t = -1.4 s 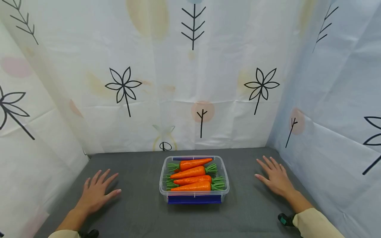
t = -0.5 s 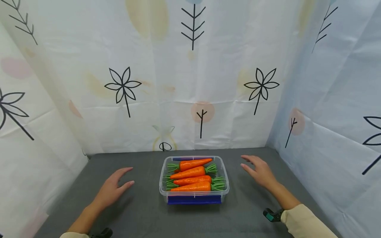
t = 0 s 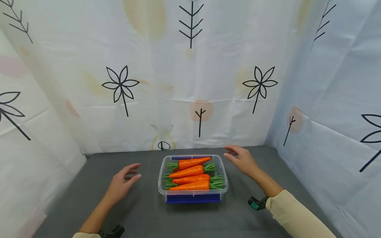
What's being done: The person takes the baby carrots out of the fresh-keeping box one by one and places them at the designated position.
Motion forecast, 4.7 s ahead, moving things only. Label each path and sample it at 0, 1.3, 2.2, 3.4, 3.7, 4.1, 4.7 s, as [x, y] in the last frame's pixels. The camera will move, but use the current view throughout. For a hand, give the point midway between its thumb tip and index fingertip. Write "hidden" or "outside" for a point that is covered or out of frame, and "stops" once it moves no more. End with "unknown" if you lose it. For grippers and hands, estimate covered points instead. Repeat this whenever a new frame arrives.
orange carrot with green top: [192, 171] [190, 172] [190, 168] [210, 143] [219, 143] [226, 148] [229, 158]
left hand: [137, 171] [161, 175] stops
right hand: [223, 152] [192, 168] [192, 170] [212, 146] [222, 146] [229, 152] [232, 162]

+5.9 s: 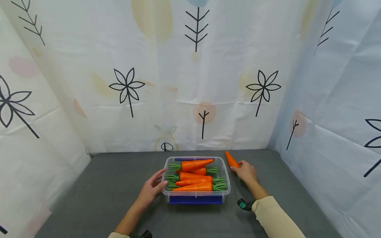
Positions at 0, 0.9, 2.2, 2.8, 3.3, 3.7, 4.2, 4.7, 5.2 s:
orange carrot with green top: [192, 165] [192, 165] [192, 165] [192, 165] [192, 165] [192, 168] [191, 170] [195, 167] [203, 162]
right hand: [235, 167] [233, 167] [214, 145] [203, 156] [200, 163] [196, 169] [193, 172] [197, 169] [207, 165]

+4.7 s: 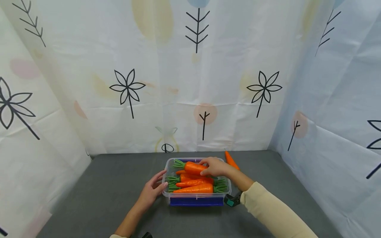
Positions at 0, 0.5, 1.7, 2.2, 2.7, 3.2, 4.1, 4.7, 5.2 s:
orange carrot with green top: [196, 169] [204, 164] [240, 157] [241, 160] [241, 161] [240, 162] [242, 165] stops
right hand: [198, 171] [208, 167] [242, 161] [244, 165] [244, 167] [244, 165] [235, 148] [209, 154] [198, 174]

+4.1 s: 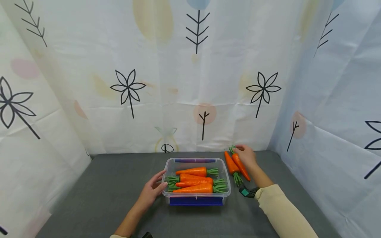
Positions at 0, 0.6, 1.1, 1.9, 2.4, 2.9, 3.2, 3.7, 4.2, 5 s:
orange carrot with green top: [198, 182] [198, 182] [198, 182] [195, 179] [195, 173] [197, 159] [201, 152] [218, 146] [233, 150] [247, 158]
right hand: [235, 148] [209, 154] [197, 174] [196, 180] [195, 174] [197, 160] [202, 152] [218, 146] [233, 150] [249, 159]

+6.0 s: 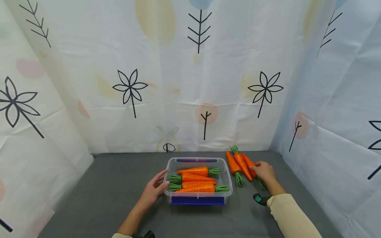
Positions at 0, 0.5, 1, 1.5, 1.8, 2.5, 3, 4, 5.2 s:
orange carrot with green top: [201, 189] [201, 189] [201, 189] [201, 189] [201, 189] [197, 189] [199, 185] [227, 153] [259, 161]
right hand: [254, 167] [251, 158] [234, 153] [213, 161] [202, 171] [196, 186] [197, 182] [226, 152] [260, 160]

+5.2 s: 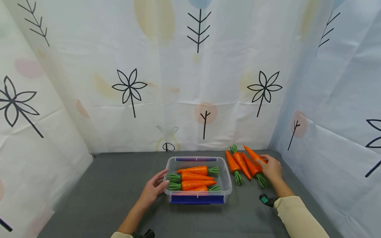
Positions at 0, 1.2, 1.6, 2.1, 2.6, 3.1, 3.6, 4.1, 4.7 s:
orange carrot with green top: [258, 159] [261, 166] [264, 169] stops
left hand: [167, 177] [167, 177] [167, 177] [167, 177] [167, 177] [167, 177] [168, 176] [178, 170] [191, 171]
right hand: [259, 159] [265, 166] [264, 161] [252, 158] [238, 158] [225, 163] [221, 168] stops

